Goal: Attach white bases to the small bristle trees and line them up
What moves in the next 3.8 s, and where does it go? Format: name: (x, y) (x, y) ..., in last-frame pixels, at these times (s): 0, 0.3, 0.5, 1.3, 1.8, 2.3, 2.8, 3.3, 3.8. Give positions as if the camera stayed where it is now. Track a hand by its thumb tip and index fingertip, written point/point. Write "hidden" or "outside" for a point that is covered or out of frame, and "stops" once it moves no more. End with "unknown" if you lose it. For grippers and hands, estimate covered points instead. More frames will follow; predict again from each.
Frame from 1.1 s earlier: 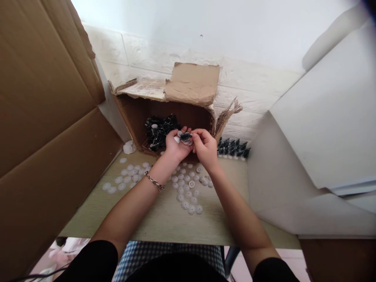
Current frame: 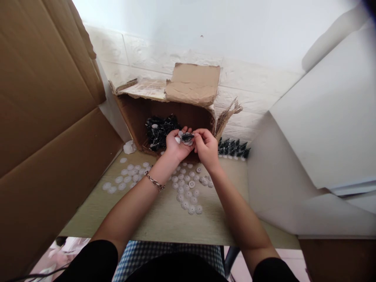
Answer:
small green bristle tree: (187, 138) (187, 138) (187, 137) (188, 137) (186, 138) (185, 143) (193, 151) (218, 151) (218, 153)
right hand: (198, 134)/(194, 134) (198, 134)/(194, 134) (197, 134)/(194, 134) (197, 132)/(194, 134) (194, 135)/(189, 134) (187, 146)/(185, 136) (199, 156)/(193, 146) (220, 155)/(222, 155) (219, 155)/(222, 155)

